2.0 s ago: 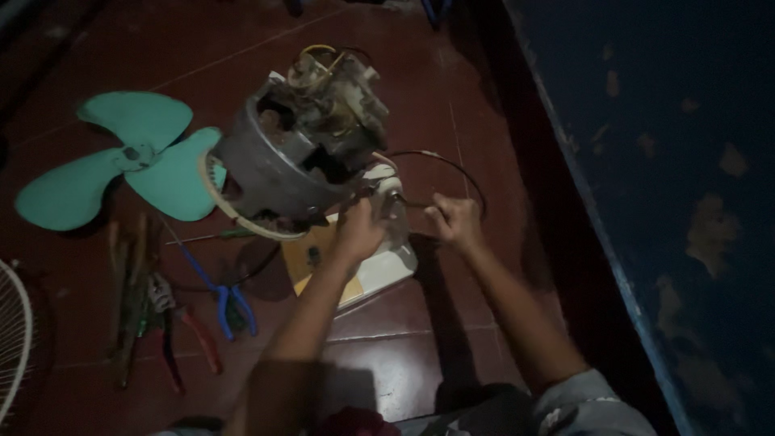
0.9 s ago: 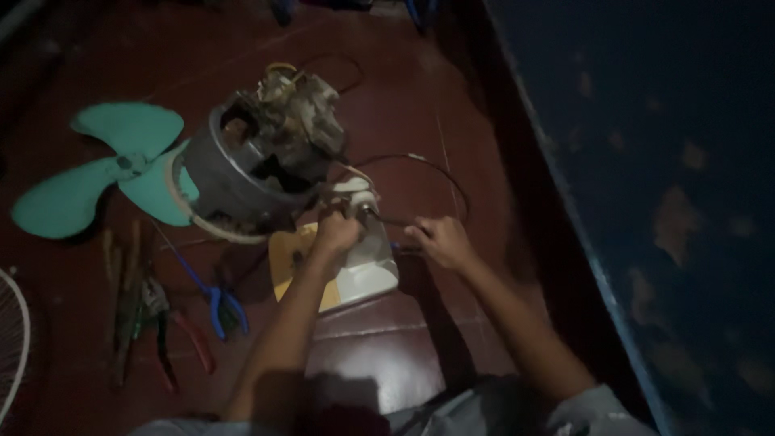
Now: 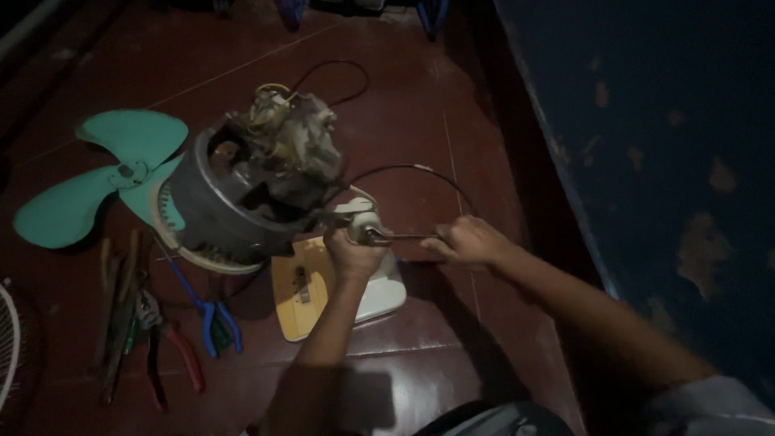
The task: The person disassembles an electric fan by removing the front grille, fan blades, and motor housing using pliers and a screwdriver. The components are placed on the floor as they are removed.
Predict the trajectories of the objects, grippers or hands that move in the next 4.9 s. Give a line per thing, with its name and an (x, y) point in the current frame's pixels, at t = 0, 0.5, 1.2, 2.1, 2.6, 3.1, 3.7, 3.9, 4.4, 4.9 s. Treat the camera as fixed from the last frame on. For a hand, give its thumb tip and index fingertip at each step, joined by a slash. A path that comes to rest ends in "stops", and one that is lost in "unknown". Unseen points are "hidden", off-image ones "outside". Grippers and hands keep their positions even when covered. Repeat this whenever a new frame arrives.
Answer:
table fan body with exposed motor and white-yellow base: (281, 208) (297, 190) (289, 206) (299, 207) (305, 192) (298, 201) (301, 197) (297, 198) (308, 200) (310, 195)
metal ring wrench: (418, 237) (420, 255) (425, 255) (436, 251) (410, 286) (407, 300) (410, 301) (405, 303) (409, 307) (419, 302)
left hand: (390, 227)/(365, 209) (394, 247)/(379, 224) (329, 212)/(329, 200) (334, 212)/(344, 208) (323, 212)/(336, 210) (320, 204)/(334, 207) (325, 212)/(335, 205) (322, 211)/(327, 204) (336, 216)/(330, 207) (343, 217)/(349, 211)
right hand: (423, 244)/(444, 243) (429, 264)/(446, 277) (425, 264)/(439, 254) (438, 260)/(459, 256) (421, 302)/(435, 309) (418, 314)/(424, 328) (423, 309)/(430, 333) (418, 316)/(421, 338) (425, 319)/(423, 338) (432, 314)/(451, 350)

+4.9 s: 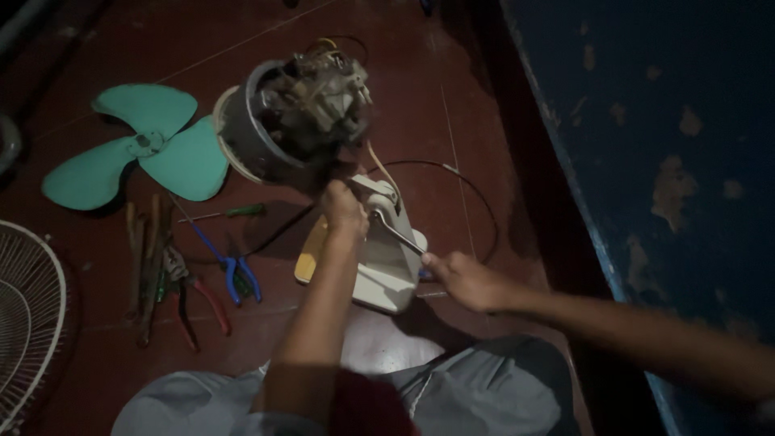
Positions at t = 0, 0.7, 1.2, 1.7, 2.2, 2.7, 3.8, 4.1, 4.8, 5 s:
table fan body with exposed motor and white-yellow base: (315, 150) (307, 157) (314, 159) (325, 161) (331, 158) (324, 169) (293, 157) (293, 156) (310, 153) (308, 151)
metal ring wrench: (414, 248) (397, 256) (405, 251) (415, 246) (424, 246) (420, 244) (421, 256) (421, 261) stops
left hand: (345, 173)/(350, 168) (334, 180)/(333, 172) (346, 175)/(346, 172) (363, 173)/(358, 169) (368, 173)/(363, 171) (354, 181)/(358, 174) (377, 187)/(332, 189) (363, 198)/(357, 196) (410, 200)/(380, 179) (407, 206)/(379, 187)
right hand: (425, 257)/(441, 293) (409, 264)/(417, 289) (419, 258)/(418, 280) (427, 254)/(424, 281) (432, 256)/(461, 290) (430, 253)/(432, 269) (450, 276)/(454, 266) (449, 280)/(459, 280) (458, 281)/(464, 281) (459, 280)/(467, 279)

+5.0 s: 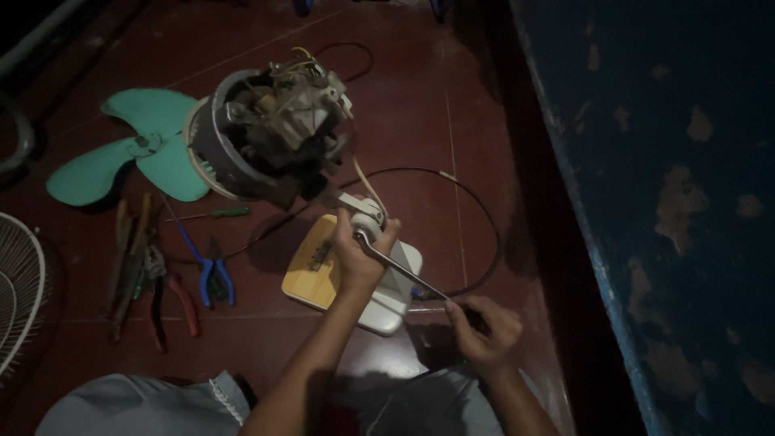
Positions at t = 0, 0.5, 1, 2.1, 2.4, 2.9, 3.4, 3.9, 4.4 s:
table fan body with exposed motor and white-yellow base: (291, 167) (299, 170) (305, 173) (303, 179) (297, 193) (296, 182) (303, 184) (297, 186) (286, 202)
metal ring wrench: (415, 279) (420, 274) (435, 267) (436, 267) (443, 275) (478, 185) (442, 172) (456, 176) (456, 182)
left hand: (396, 222)/(369, 201) (399, 221)/(374, 204) (405, 221)/(379, 201) (237, 240)/(225, 223) (189, 144)/(204, 127) (182, 125)/(208, 107) (225, 125)/(239, 100) (216, 134)/(236, 109) (215, 149)/(238, 130)
right hand: (450, 301)/(457, 301) (454, 308)/(466, 309) (475, 296)/(481, 289) (473, 292)/(479, 278) (483, 286)/(495, 270) (458, 228)/(451, 253) (411, 216)/(400, 234) (415, 218)/(405, 231) (417, 222)/(406, 234)

